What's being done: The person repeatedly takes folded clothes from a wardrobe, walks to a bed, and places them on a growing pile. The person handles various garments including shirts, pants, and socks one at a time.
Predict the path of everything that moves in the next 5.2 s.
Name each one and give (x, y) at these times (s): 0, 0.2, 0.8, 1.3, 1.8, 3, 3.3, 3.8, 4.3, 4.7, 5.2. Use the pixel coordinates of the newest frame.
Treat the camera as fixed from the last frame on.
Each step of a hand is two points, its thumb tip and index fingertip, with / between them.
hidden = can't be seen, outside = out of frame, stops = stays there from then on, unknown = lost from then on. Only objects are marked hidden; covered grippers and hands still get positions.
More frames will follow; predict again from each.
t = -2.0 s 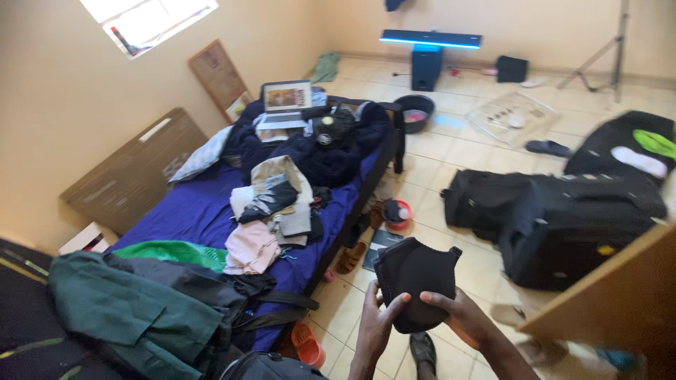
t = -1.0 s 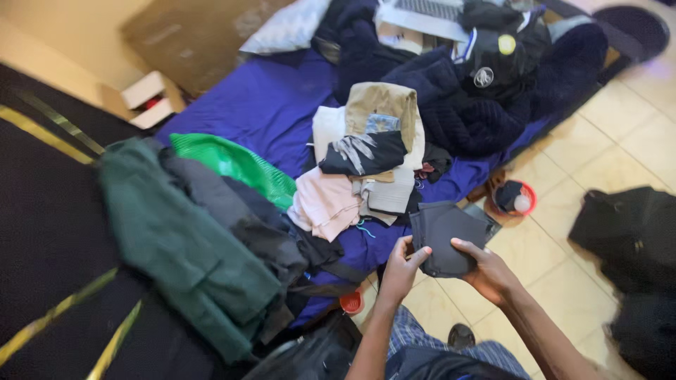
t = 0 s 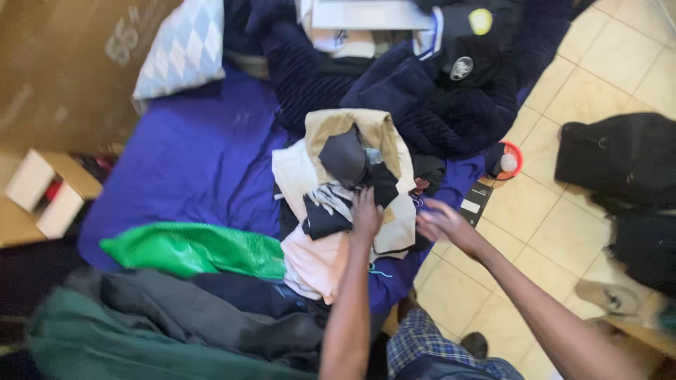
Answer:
left hand: (381, 208)/(371, 188) (409, 231)/(392, 216) outside outside outside outside outside outside outside outside outside
right hand: (431, 218)/(428, 206) (510, 285)/(494, 285) outside outside outside outside outside outside outside outside outside

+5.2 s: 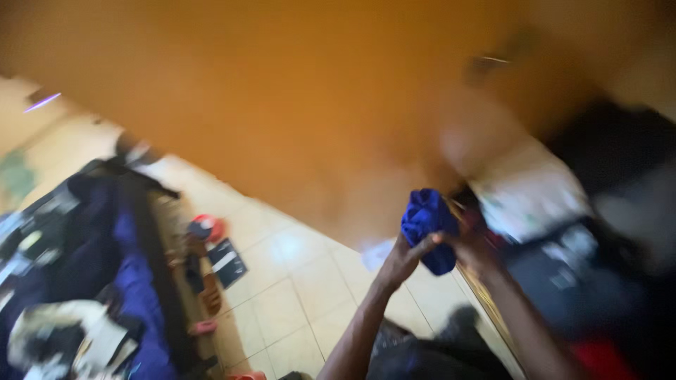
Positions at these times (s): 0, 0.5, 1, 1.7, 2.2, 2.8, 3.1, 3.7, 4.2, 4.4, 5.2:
royal blue garment: (430, 228) (232, 310) (86, 331) outside outside outside stops
left hand: (433, 238)/(429, 215) (215, 312)/(203, 285) (88, 332)/(90, 323) (14, 308)/(17, 308) outside outside (19, 354)/(17, 363) outside outside (31, 294)/(46, 283) (235, 268)/(250, 268)
right hand: (437, 233)/(436, 211) (241, 310)/(235, 284) (109, 323)/(114, 308) (12, 300)/(25, 299) outside (6, 370)/(19, 346) (15, 341)/(38, 328) outside outside/(7, 240) (14, 339)/(55, 302) (187, 310)/(219, 284)

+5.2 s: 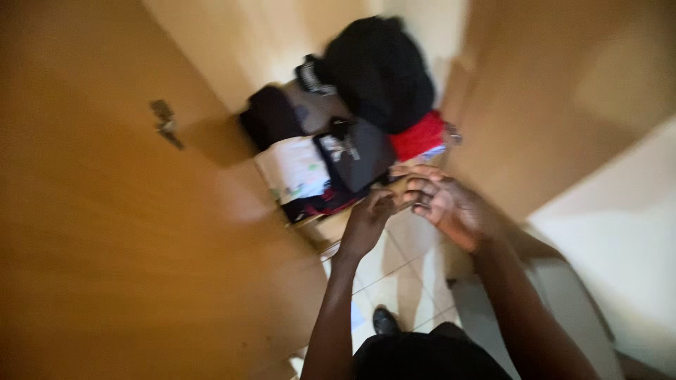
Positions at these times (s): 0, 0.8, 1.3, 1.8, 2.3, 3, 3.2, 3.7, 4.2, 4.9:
black garment with white stripes: (315, 76) (315, 76) (315, 76) outside outside (318, 143) (343, 214) outside outside hidden
left hand: (393, 202)/(391, 196) (396, 145)/(392, 143) (393, 128)/(390, 130) (320, 39)/(318, 46) (340, 63)/(327, 65) (318, 196)/(305, 196) (329, 256)/(316, 256) outside outside unknown
right hand: (440, 177)/(413, 170) (410, 108)/(395, 115) (360, 60)/(355, 52) (359, 35)/(357, 20) (344, 63)/(336, 51) (350, 205)/(322, 191) (344, 221)/(323, 211) outside outside outside

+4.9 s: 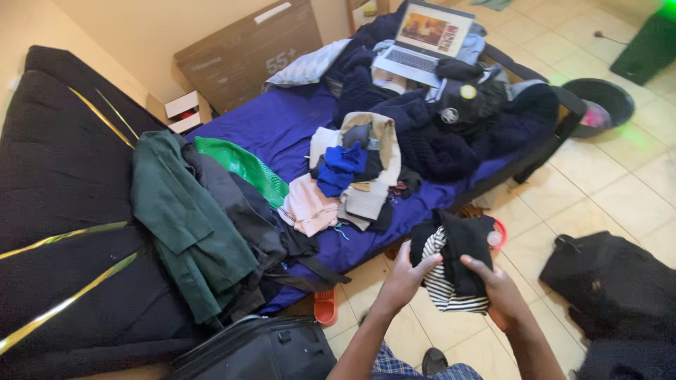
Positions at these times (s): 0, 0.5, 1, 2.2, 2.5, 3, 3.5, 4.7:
black garment with white stripes: (453, 262) (378, 190) (354, 161) (332, 142) stops
left hand: (438, 256)/(429, 240) (355, 170)/(348, 164) (353, 163)/(352, 152) (554, 339)/(594, 313) outside outside outside outside
right hand: (467, 257)/(458, 256) (369, 166)/(383, 165) (363, 145)/(377, 141) (569, 356)/(579, 342) outside outside outside outside

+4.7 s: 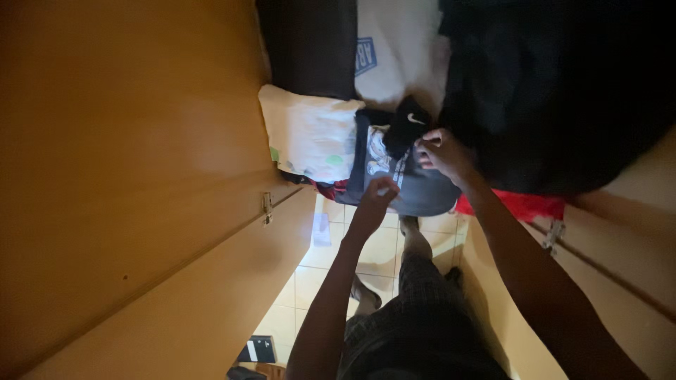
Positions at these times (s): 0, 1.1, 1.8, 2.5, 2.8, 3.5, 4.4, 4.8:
black Nike socks: (407, 128) (307, 319) outside outside outside outside outside outside
left hand: (397, 190)/(389, 177) (289, 372)/(296, 345) outside outside outside outside outside outside
right hand: (416, 141)/(417, 140) (311, 317)/(310, 320) outside outside outside outside outside outside

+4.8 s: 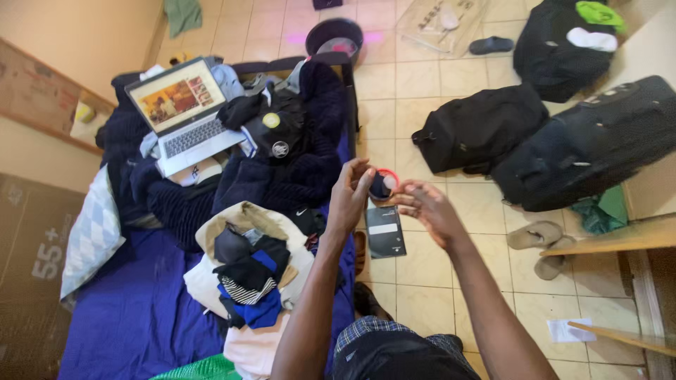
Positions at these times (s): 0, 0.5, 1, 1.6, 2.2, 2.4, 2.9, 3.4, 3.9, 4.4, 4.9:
left hand: (370, 174)/(367, 163) outside outside outside outside outside outside outside outside outside outside
right hand: (411, 187)/(401, 187) outside outside outside outside unknown

